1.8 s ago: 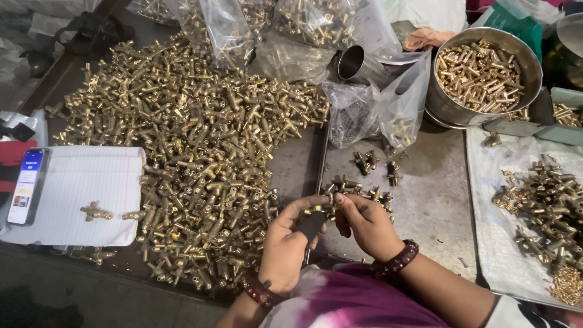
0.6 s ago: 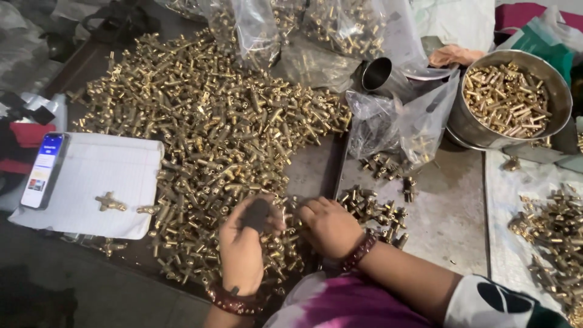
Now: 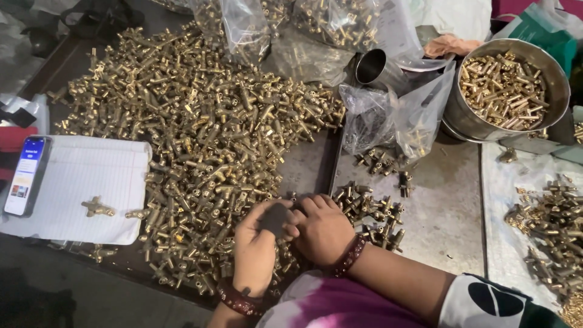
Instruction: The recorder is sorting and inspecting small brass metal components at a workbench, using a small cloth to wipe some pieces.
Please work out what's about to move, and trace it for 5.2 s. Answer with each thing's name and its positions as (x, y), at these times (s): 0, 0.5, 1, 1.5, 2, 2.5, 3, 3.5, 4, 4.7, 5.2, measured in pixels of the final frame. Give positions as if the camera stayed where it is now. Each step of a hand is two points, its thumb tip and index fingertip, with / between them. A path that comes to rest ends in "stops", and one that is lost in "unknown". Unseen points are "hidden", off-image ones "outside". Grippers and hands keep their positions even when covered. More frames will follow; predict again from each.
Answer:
brass cross fitting: hidden hidden (323, 223) (329, 231) (322, 220) (263, 229) (270, 237) hidden hidden hidden hidden
brass cross fitting: hidden hidden hidden hidden hidden hidden hidden (304, 205) (313, 217) (322, 225) (311, 217)
left hand: (277, 222)/(287, 205) (296, 227)/(296, 196) (314, 229)/(321, 209) (312, 221)/(325, 238) (320, 233)/(326, 210) (253, 199)/(270, 201) (267, 214)/(281, 201) (296, 220)/(310, 220) (299, 241)/(306, 205) (304, 227)/(315, 225) (310, 228)/(312, 205)
right hand: (296, 231)/(293, 219) (303, 224)/(304, 203) (328, 216)/(327, 230) (338, 216)/(348, 225) (339, 206)/(337, 223) (297, 237)/(286, 218) (308, 228)/(301, 213) (312, 221)/(310, 201) (333, 214)/(332, 213) (333, 226)/(336, 224) (337, 214)/(336, 233)

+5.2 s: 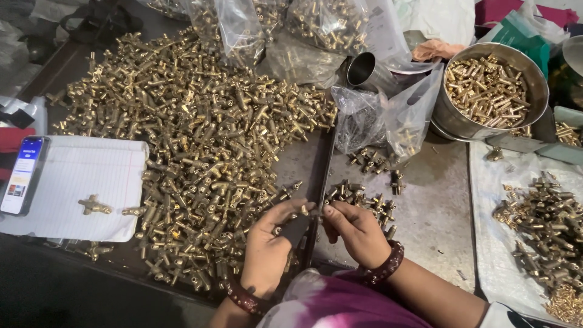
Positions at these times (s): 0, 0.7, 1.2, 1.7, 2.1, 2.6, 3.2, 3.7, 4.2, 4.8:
brass cross fitting: (304, 212) (263, 226) hidden hidden hidden hidden hidden hidden hidden hidden
brass cross fitting: hidden hidden (305, 200) (320, 224) (325, 222) (323, 235) (316, 220) (262, 221) hidden hidden
left hand: (304, 223)/(305, 201) (251, 198)/(262, 192) (288, 214)/(300, 208) (313, 236)/(317, 222) (315, 232)/(324, 226) (306, 220)/(322, 233) (306, 229)/(312, 215) (236, 203)/(257, 205) (251, 204)/(270, 205) (306, 228)/(310, 211)
right hand: (329, 210)/(329, 228) (293, 241)/(281, 222) (320, 203)/(316, 195) (334, 217)/(330, 208) (335, 217)/(339, 237) (335, 229)/(342, 228) (336, 211)/(337, 231) (286, 273)/(271, 238) (291, 241)/(289, 227) (319, 213)/(316, 196)

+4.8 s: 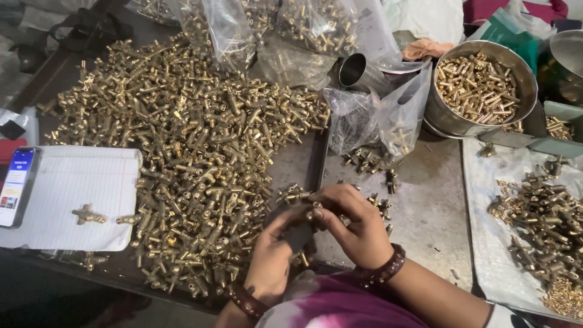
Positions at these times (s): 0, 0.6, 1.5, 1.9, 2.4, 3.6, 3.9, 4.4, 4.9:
brass cross fitting: (314, 214) (305, 225) (319, 224) (311, 219) (306, 223) hidden hidden hidden hidden
small pile of brass fittings: (364, 206) (364, 206) (364, 206) (364, 206) (364, 206) (364, 206) (368, 207) (362, 189) (360, 201)
small cluster of brass fittings: (370, 164) (370, 164) (370, 164) (370, 164) (370, 164) (370, 164) (370, 164) (361, 164) (347, 170)
left hand: (305, 230)/(310, 213) (304, 235)/(310, 217) (301, 228)/(312, 218) (305, 232)/(307, 205) (270, 209)/(300, 204) (326, 186)/(335, 171) (339, 217)/(334, 186) (340, 234)/(342, 195) (340, 229)/(343, 196)
right hand: (318, 215)/(314, 199) (323, 219)/(314, 231) (327, 232)/(331, 222) (331, 214)/(330, 234) (384, 199)/(373, 214) (396, 221)/(387, 233) (401, 198)/(401, 189) (364, 187)/(368, 172) (342, 185)/(350, 163)

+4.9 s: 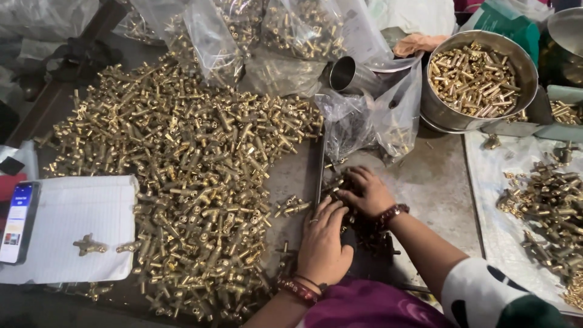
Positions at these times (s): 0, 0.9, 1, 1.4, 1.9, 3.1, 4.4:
small pile of brass fittings: (357, 217) (372, 231) (372, 233) (373, 235) (374, 236) (376, 231) (376, 231)
left hand: (342, 243)/(343, 208) (340, 242)/(342, 211) (339, 242)/(342, 212) (340, 242)/(342, 212) (340, 241)/(343, 214) (343, 246)/(349, 224) (286, 261)/(286, 241)
right hand: (344, 193)/(350, 170) (399, 230)/(401, 212) (399, 229)/(401, 211) (400, 230)/(401, 212) (400, 230)/(401, 213) (416, 249)/(404, 220) (421, 207)/(416, 194)

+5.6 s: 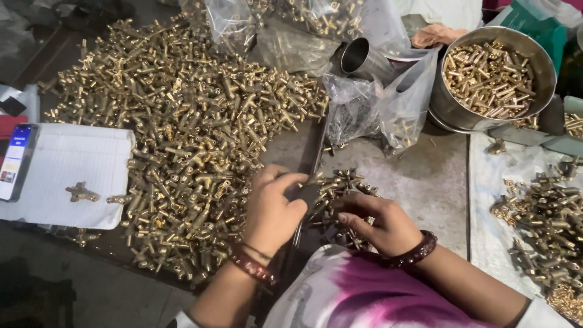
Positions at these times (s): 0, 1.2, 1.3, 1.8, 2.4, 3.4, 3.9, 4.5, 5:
brass cross fitting: (314, 181) (349, 211) (351, 207) (266, 222) (277, 232) hidden hidden hidden hidden
brass cross fitting: (272, 184) (272, 184) (272, 184) (272, 184) (294, 173) (350, 192) (340, 190) (277, 209) (284, 194)
left hand: (303, 195)/(305, 178) (331, 223)/(343, 210) (330, 229)/(341, 205) (260, 194)/(272, 189) (272, 200)/(285, 193) (334, 208)/(342, 201) (332, 203)/(335, 185) (266, 188)/(276, 178) (279, 173)/(287, 167)
right hand: (343, 220)/(337, 206) (356, 217)/(365, 217) (357, 212)/(365, 219) (307, 195)/(307, 188) (300, 179)/(300, 165) (362, 193)/(365, 205) (356, 192)/(358, 205) (285, 138)/(295, 127) (278, 145)/(286, 137)

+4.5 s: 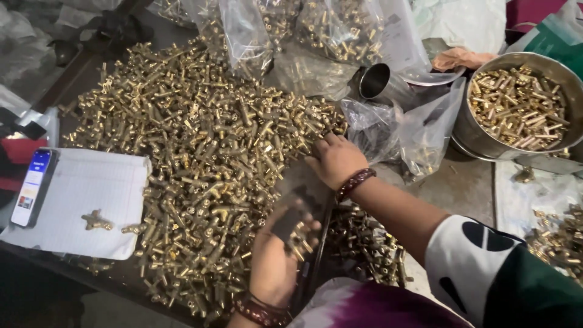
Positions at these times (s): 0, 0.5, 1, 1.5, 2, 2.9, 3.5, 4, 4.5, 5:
brass cross fitting: (301, 239) (307, 218) hidden hidden hidden hidden hidden hidden hidden hidden
brass cross fitting: hidden hidden (314, 182) (379, 213) (396, 222) (397, 219) hidden hidden hidden hidden
brass cross fitting: hidden hidden hidden hidden hidden hidden hidden hidden (366, 189) (391, 227)
left hand: (290, 215)/(299, 205) (302, 198)/(310, 192) (297, 199)/(303, 191) (361, 209)/(372, 196) (385, 240)/(399, 212) (379, 228)/(392, 211) (325, 159)/(333, 144) (331, 137)/(329, 130) (364, 205)/(363, 181) (375, 238)/(394, 218)
right hand: (307, 160)/(317, 148) (300, 167)/(308, 158) (314, 193)/(311, 176) (389, 218)/(390, 214) (413, 217)/(402, 226) (415, 211)/(408, 224) (407, 216)/(399, 220) (398, 222)/(392, 226) (409, 218)/(393, 227) (406, 219)/(391, 228)

